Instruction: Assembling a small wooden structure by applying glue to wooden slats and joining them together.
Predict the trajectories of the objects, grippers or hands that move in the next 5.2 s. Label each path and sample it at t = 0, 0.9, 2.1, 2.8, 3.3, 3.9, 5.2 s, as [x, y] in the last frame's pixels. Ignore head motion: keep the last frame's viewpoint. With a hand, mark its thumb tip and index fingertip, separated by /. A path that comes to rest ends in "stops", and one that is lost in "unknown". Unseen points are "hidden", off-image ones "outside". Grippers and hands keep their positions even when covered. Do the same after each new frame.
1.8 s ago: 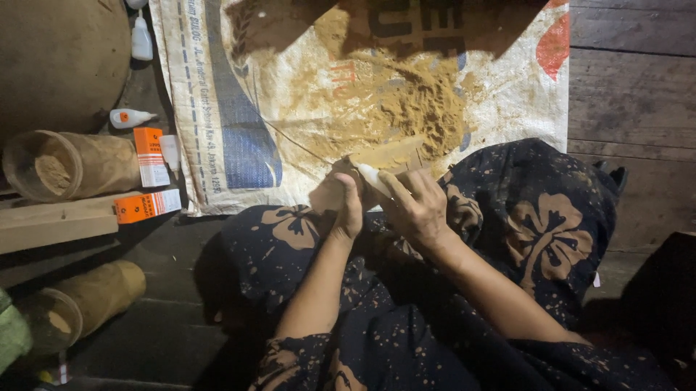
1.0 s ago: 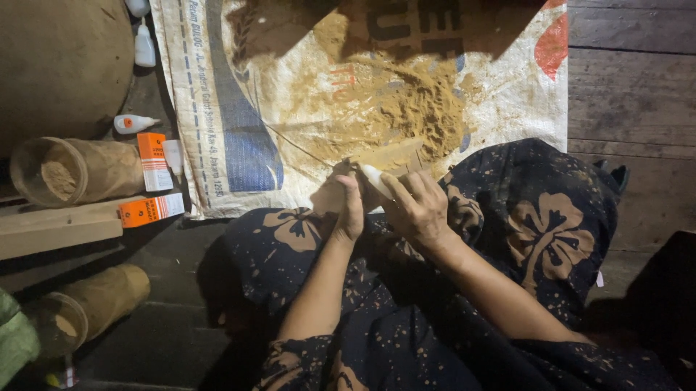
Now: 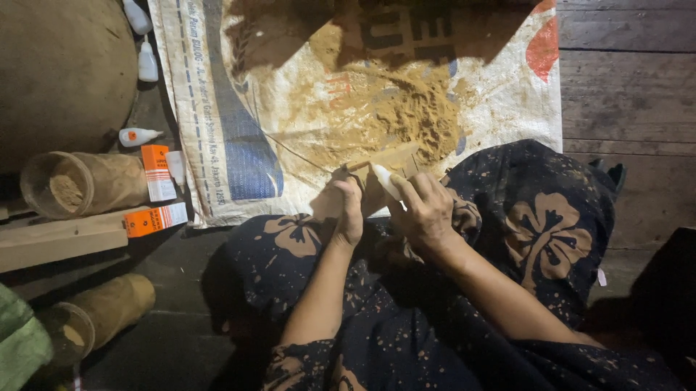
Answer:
small slatted wooden box: [378, 176] [378, 177] [381, 178] [380, 177] [380, 176] [383, 172] [333, 145]
small white glue bottle: [386, 179] [397, 176] [409, 172] [417, 168] [422, 165] [464, 130] [489, 103]
left hand: [342, 175]/[379, 188] [337, 177]/[380, 164] [339, 176]/[384, 178] [333, 183]/[364, 172] [336, 183]/[366, 184] [336, 190]/[331, 190] [302, 162]/[318, 150]
right hand: [392, 188]/[392, 182] [401, 184]/[405, 180] [413, 184]/[416, 174] [419, 172]/[425, 174] [420, 171]/[430, 173] [462, 132]/[474, 135] [412, 146]/[421, 125]

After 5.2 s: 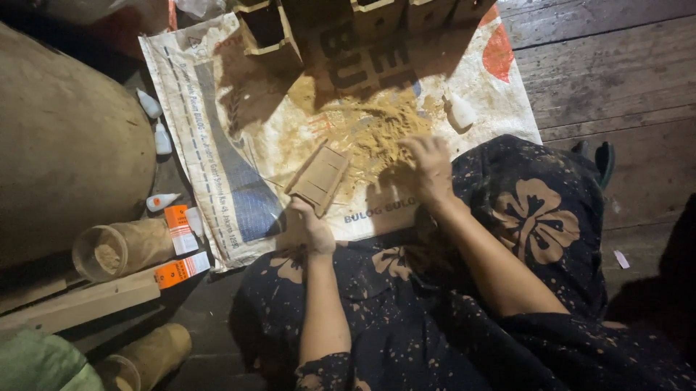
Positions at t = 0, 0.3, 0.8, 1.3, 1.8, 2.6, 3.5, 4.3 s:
small slatted wooden box: [320, 178] [329, 182] [339, 186] [350, 188] [321, 180] [324, 165] [333, 160] [326, 156]
left hand: [293, 198]/[308, 185] [287, 210]/[296, 187] [283, 198]/[320, 172] [344, 206]/[338, 189] [314, 190]/[310, 186] [296, 178]/[302, 175] [309, 172]/[321, 177] [290, 184]/[317, 172]
right hand: [397, 165]/[398, 144] [381, 189]/[373, 163] [374, 187]/[381, 182] [379, 170]/[374, 168] [408, 153]/[406, 139] [400, 133]/[403, 134] [359, 166]/[366, 157] [368, 185]/[357, 156]

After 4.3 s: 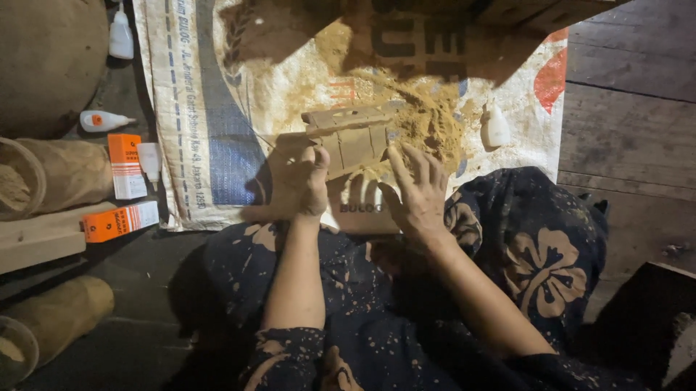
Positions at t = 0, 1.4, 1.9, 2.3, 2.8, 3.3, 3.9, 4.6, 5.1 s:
small slatted wooden box: [350, 138] [351, 137] [356, 139] [361, 143] [357, 139] [359, 138] stops
left hand: [302, 161]/[329, 150] [236, 214]/[282, 144] [318, 170]/[328, 138] [246, 223]/[297, 136] [249, 214]/[301, 138] [239, 214]/[281, 161] [232, 208]/[273, 166] [238, 203]/[277, 173] [264, 169]/[308, 143]
right hand: [382, 182]/[388, 150] [388, 173]/[368, 160] [421, 155]/[423, 160] [377, 167]/[369, 165] [361, 185]/[359, 168] [426, 145]/[427, 147] [367, 160]/[372, 166] [346, 194]/[343, 180] [419, 153]/[429, 157]

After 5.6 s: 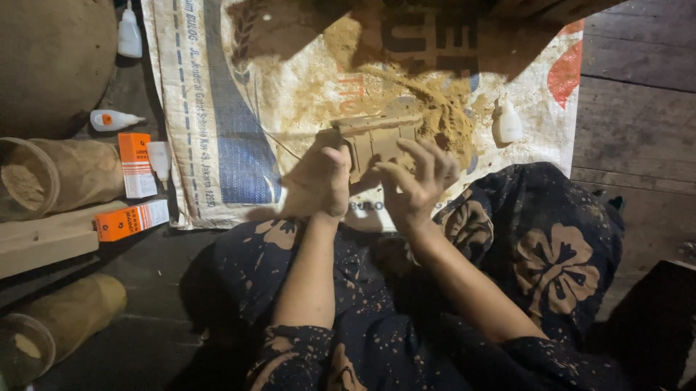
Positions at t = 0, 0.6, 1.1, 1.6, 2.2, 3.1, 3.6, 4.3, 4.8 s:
small slatted wooden box: [376, 140] [375, 137] [367, 137] [365, 133] [364, 134] [370, 133] [358, 136] [362, 144] [363, 147]
left hand: [276, 159]/[316, 142] [296, 145]/[321, 140] [296, 147]/[309, 137] [295, 150]/[297, 133] [331, 163]/[335, 152] [310, 151]/[294, 148] [316, 148]/[343, 141] [320, 155]/[335, 162] [314, 158]/[341, 146]
right hand: [379, 158]/[384, 168] [353, 191]/[357, 166] [359, 199]/[358, 180] [377, 178]/[386, 149] [379, 172]/[396, 141] [347, 202]/[346, 175] [435, 147]/[436, 150] [401, 163]/[411, 154] [415, 160]/[423, 146]

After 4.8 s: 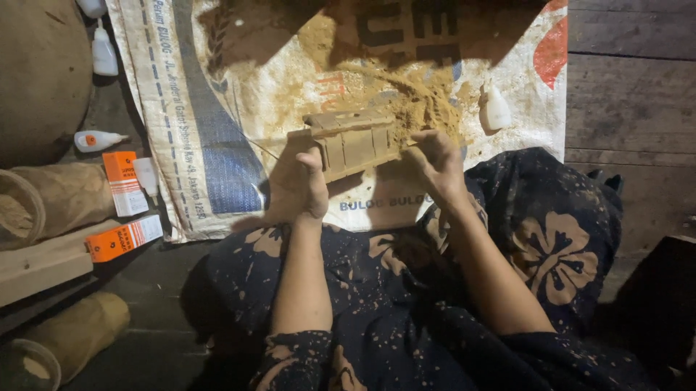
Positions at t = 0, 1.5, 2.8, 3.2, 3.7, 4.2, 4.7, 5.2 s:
left hand: [304, 156]/[332, 142] [305, 133]/[287, 133] [309, 135]/[283, 131] [300, 128]/[278, 127] [297, 126]/[287, 124] [312, 143]/[296, 133] [310, 139]/[288, 134] [310, 151]/[295, 133]
right hand: [405, 151]/[411, 136] [343, 189]/[341, 163] [380, 154]/[383, 161] [344, 167]/[339, 173] [348, 184]/[332, 178] [341, 184]/[336, 175] [345, 151]/[348, 126] [432, 142]/[434, 144]

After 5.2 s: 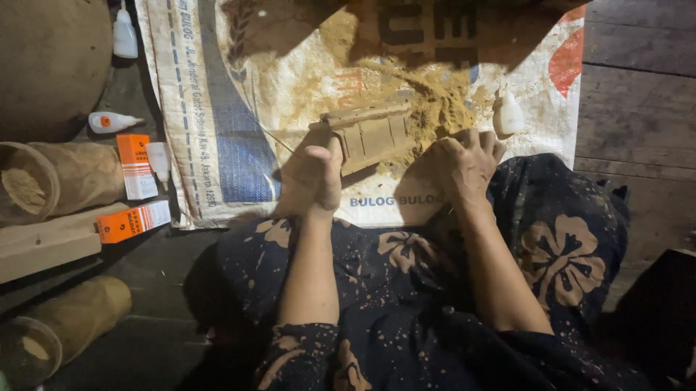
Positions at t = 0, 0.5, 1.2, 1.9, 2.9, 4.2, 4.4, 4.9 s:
small slatted wooden box: [368, 134] [365, 131] [374, 125] [345, 136] [361, 130] stops
small white glue bottle: [510, 115] [510, 115] [509, 117] [507, 118] [364, 183] stops
left hand: [322, 147]/[309, 129] [321, 129]/[300, 116] [309, 145]/[295, 132] [306, 156]/[292, 141] [305, 143]/[343, 119] [325, 130]/[352, 116] stops
right hand: [440, 146]/[442, 147] [360, 166]/[362, 167] [487, 108]/[501, 106] [498, 127]/[514, 118] [380, 189]/[379, 180] [374, 191]/[371, 186] [374, 190]/[372, 185] [379, 189]/[376, 182]

